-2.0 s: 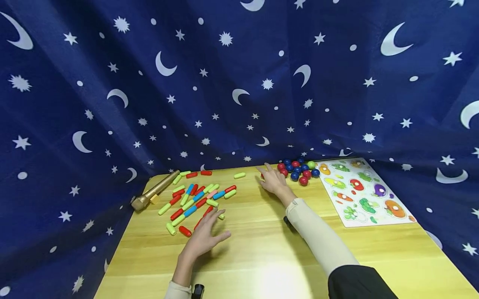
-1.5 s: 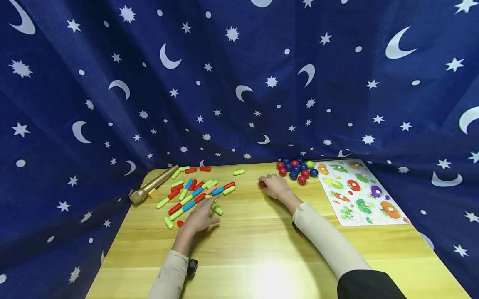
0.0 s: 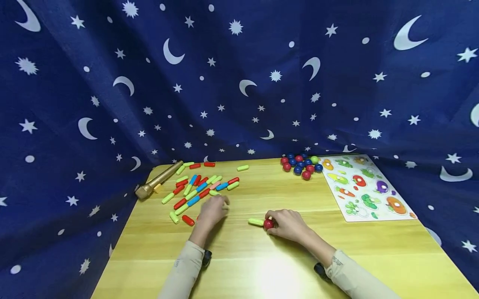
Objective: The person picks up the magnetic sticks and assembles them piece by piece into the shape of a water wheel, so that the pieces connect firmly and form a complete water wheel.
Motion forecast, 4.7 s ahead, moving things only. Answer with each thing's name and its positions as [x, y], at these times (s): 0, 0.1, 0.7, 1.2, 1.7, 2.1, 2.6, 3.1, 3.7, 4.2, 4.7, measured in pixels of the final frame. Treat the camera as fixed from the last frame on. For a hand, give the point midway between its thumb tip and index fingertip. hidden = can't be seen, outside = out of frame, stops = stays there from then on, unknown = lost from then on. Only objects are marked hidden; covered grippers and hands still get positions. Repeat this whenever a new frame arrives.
lime green magnetic stick: [256, 222] [257, 222] [257, 222] [261, 231] [261, 236] [262, 238] [262, 243] [265, 241] [271, 239] [273, 238] [277, 237]
red magnetic stick: hidden hidden hidden [222, 213] [258, 222] [259, 222] [254, 229] [253, 229] [256, 231] [258, 236] [261, 237]
red magnetic stick: [214, 200] [214, 200] [214, 200] [214, 200] [214, 200] [214, 200] [214, 200] [214, 200] [229, 203] [257, 224] [256, 224]
left hand: [233, 212] [220, 210] [213, 214] [235, 206] [262, 226] [261, 225] [258, 233] unknown

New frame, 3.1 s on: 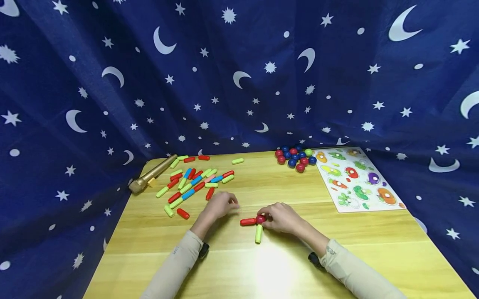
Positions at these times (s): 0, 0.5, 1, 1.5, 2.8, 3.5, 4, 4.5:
lime green magnetic stick: [259, 233] [265, 231] [267, 230] [270, 229] hidden [268, 217] [268, 214] [268, 212]
red magnetic stick: [248, 222] [250, 224] [252, 228] [255, 229] [265, 231] [264, 232] [266, 230] [269, 228]
red magnetic stick: [210, 194] [224, 196] [251, 217] [249, 217] [251, 228] [252, 228] [254, 228] [257, 229]
red magnetic stick: [183, 213] [183, 213] [183, 213] hidden [245, 215] [248, 214] [248, 216] [247, 218]

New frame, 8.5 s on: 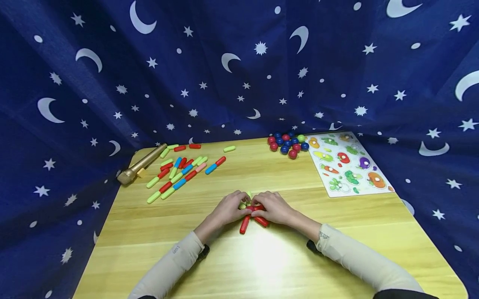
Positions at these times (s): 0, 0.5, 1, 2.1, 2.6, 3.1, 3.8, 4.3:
red magnetic stick: [262, 221] [260, 220] [260, 225] [255, 220] [253, 215] [246, 220] [242, 224] [242, 224]
lime green magnetic stick: [242, 205] hidden hidden hidden hidden [233, 192] [239, 193] [241, 193]
red magnetic ball: [293, 154] [292, 154] [291, 154] [287, 166] [268, 195] [266, 212] [263, 221] [264, 223]
dark blue magnetic ball: [284, 149] [284, 149] [284, 149] [284, 149] [284, 149] [284, 149] [280, 154] [279, 164]
left hand: [255, 209] [258, 214] [266, 217] [257, 211] [255, 205] [255, 211] [255, 216] [257, 216]
right hand: [257, 213] [286, 164] [298, 157] [292, 166] [273, 198] [270, 193] [286, 154] [282, 166]

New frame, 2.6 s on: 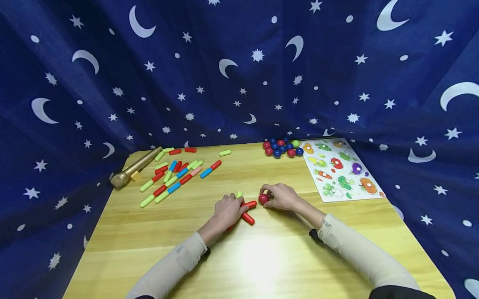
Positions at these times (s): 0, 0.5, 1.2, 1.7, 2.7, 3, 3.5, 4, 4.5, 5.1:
lime green magnetic stick: [239, 196] [245, 199] [247, 205] [249, 206] [252, 214] [251, 215] [251, 217] [251, 219] [250, 228] [249, 230]
red magnetic stick: [250, 205] [250, 214] [248, 219] [250, 221] [244, 225] [243, 224] [241, 226] [241, 226] [238, 230] [238, 233]
red magnetic stick: [248, 218] [241, 224] [237, 228] [237, 227] [231, 227] [229, 228] [226, 228] [227, 227] hidden hidden
lime green magnetic stick: hidden [228, 196] [234, 197] [237, 197] [247, 200] [245, 202] [248, 203] [250, 205] [256, 218] [255, 219]
red magnetic ball: [263, 199] [261, 216] [258, 225] [259, 227] [251, 238] [250, 238] [245, 240] [245, 241] [233, 246] [233, 247]
dark blue magnetic ball: [277, 154] [277, 154] [276, 158] [275, 168] [265, 216] [264, 218] [263, 221] [263, 224] [258, 242] [258, 243]
red magnetic ball: [291, 153] [291, 153] [291, 153] [291, 153] [291, 153] [290, 154] [273, 175] [259, 198] [268, 219] [268, 220]
left hand: [250, 209] [250, 214] [251, 220] [252, 220] [249, 214] [247, 216] [247, 216] [248, 217] [248, 224] [255, 222]
right hand: [268, 202] [266, 197] [281, 158] [277, 170] [281, 168] [295, 155] [275, 175] [262, 200] [275, 172] [304, 156]

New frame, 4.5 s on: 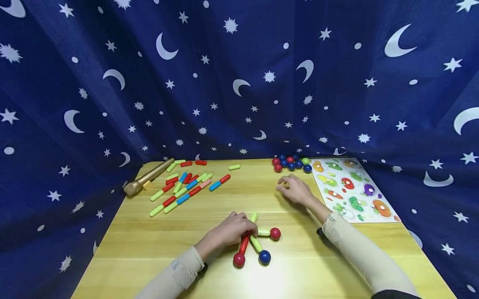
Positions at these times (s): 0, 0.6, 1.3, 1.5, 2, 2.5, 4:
lime green magnetic stick: [256, 243] [256, 245] [252, 245] [251, 245] [242, 244] [243, 247] hidden
red magnetic stick: hidden [242, 215] [247, 214] [248, 215] [250, 218] stops
lime green magnetic stick: [254, 218] [254, 219] [259, 222] [259, 222] [258, 228] [260, 231] [256, 234]
lime green magnetic stick: [263, 233] [262, 234] [261, 237] [261, 237] [254, 241] [256, 244] [248, 242]
red magnetic ball: [239, 260] [238, 261] [230, 254] [230, 254] hidden hidden [216, 226]
dark blue magnetic ball: [264, 257] [264, 258] [255, 261] [254, 261] [239, 259] [239, 261] [226, 252]
red magnetic ball: [275, 234] [275, 236] [274, 243] [273, 244] [264, 253] [265, 256] [253, 258]
dark blue magnetic ball: [308, 169] [307, 171] [271, 208] [268, 215] [271, 226] [272, 229] [269, 237]
dark blue magnetic ball: [284, 164] [284, 164] [284, 164] [284, 164] [284, 164] hidden [263, 207]
red magnetic ball: [278, 168] [278, 168] [278, 168] [278, 168] [278, 168] [273, 163] [248, 160]
right hand: [284, 186] [314, 172] [277, 210] [273, 219] [275, 207] [285, 170] [267, 213]

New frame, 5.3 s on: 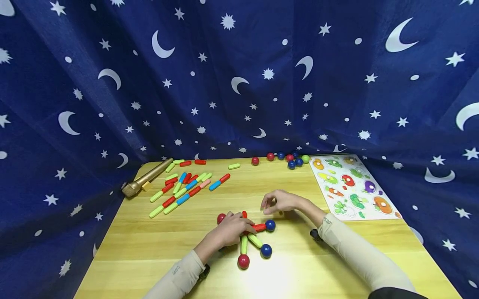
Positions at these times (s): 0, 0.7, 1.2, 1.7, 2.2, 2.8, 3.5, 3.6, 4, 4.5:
red magnetic stick: [245, 215] [254, 221] [256, 221] stops
red magnetic stick: [258, 228] [261, 238] [261, 238] [262, 238] [263, 234] stops
red magnetic ball: [222, 218] [234, 210] [235, 209] [236, 209] [240, 207] stops
red magnetic ball: [243, 262] [231, 258] [231, 255] [231, 255] [234, 251] stops
dark blue magnetic ball: [266, 251] [256, 263] [255, 262] [255, 263] [258, 258] stops
dark blue magnetic ball: [270, 225] [274, 243] [275, 243] [275, 244] [276, 239] stops
dark blue magnetic ball: [291, 165] [278, 186] [267, 203] [263, 211] [264, 212] [264, 209] [262, 207] stops
light blue magnetic stick: [215, 185] [215, 185] [215, 185] [215, 185] [218, 183] [214, 187] [250, 198] [249, 199] [253, 208] [255, 205]
red magnetic stick: [225, 178] [225, 178] [225, 178] [225, 178] [225, 178] [219, 191] [219, 192] [219, 192] [219, 192] [224, 197]
left hand: [254, 237] [253, 237] [254, 235] [251, 227] [225, 182] [221, 184] [256, 201] [256, 202] [259, 210] [229, 186]

